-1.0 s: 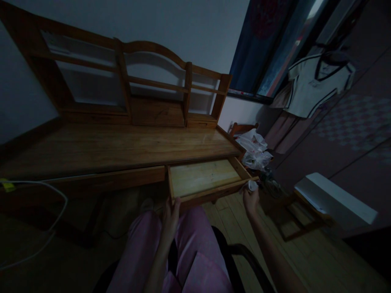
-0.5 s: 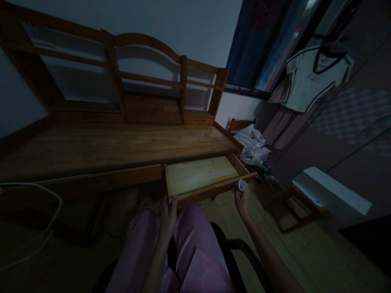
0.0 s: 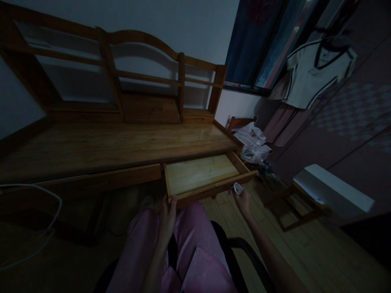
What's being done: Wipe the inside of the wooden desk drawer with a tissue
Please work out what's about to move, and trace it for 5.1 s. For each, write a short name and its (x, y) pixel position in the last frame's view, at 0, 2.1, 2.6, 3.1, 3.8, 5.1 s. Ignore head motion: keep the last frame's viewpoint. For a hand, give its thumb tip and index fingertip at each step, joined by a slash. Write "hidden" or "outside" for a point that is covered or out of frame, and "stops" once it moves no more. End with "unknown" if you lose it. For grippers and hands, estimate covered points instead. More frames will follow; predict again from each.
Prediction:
white tissue: (238, 189) (251, 179) (253, 178) (254, 177) (248, 182) (242, 183)
right hand: (235, 189)/(235, 187) (247, 182)/(248, 177) (250, 180)/(251, 175) (250, 181)/(252, 176) (244, 184)/(246, 179) (236, 186)/(236, 183)

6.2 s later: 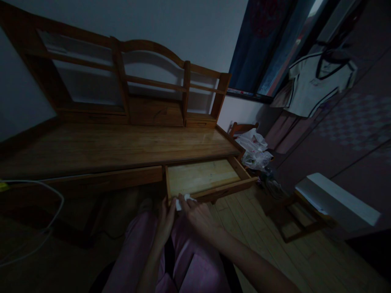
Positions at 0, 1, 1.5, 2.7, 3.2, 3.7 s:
white tissue: (183, 200) (177, 200) (200, 197) (258, 187) (252, 185) (244, 187)
right hand: (188, 211)/(179, 197) (187, 210)/(177, 197) (209, 202)/(199, 194) (259, 189)/(257, 187) (249, 186)/(253, 186) (243, 188)/(246, 186)

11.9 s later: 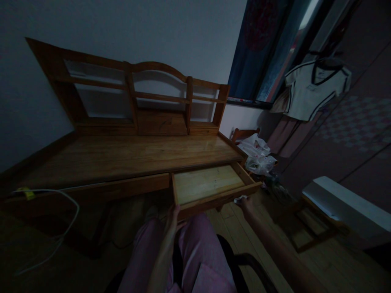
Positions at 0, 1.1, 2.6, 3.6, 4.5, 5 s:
white tissue: (240, 199) (224, 197) (233, 202) (223, 203) (255, 193) (245, 193)
right hand: (241, 196)/(242, 195) (230, 196)/(231, 194) (236, 199)/(239, 202) (230, 207)/(224, 203) (257, 195)/(258, 193) (248, 193)/(250, 191)

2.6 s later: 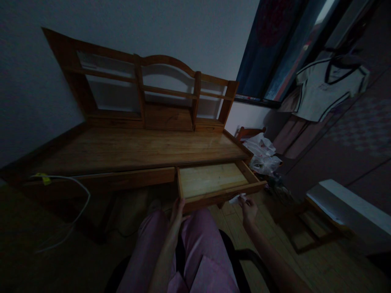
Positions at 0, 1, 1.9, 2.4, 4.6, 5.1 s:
white tissue: (237, 199) (227, 199) (259, 191) (249, 191) hidden hidden
right hand: (240, 196)/(242, 199) (234, 203)/(228, 199) (261, 194)/(262, 192) (252, 191)/(254, 189) unknown

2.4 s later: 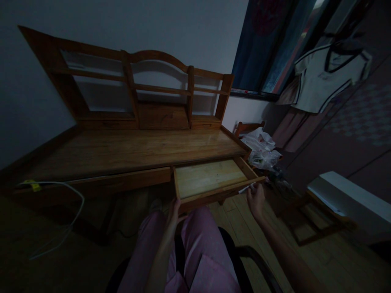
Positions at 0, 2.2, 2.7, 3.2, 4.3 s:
white tissue: (248, 188) hidden hidden (252, 188) (254, 177)

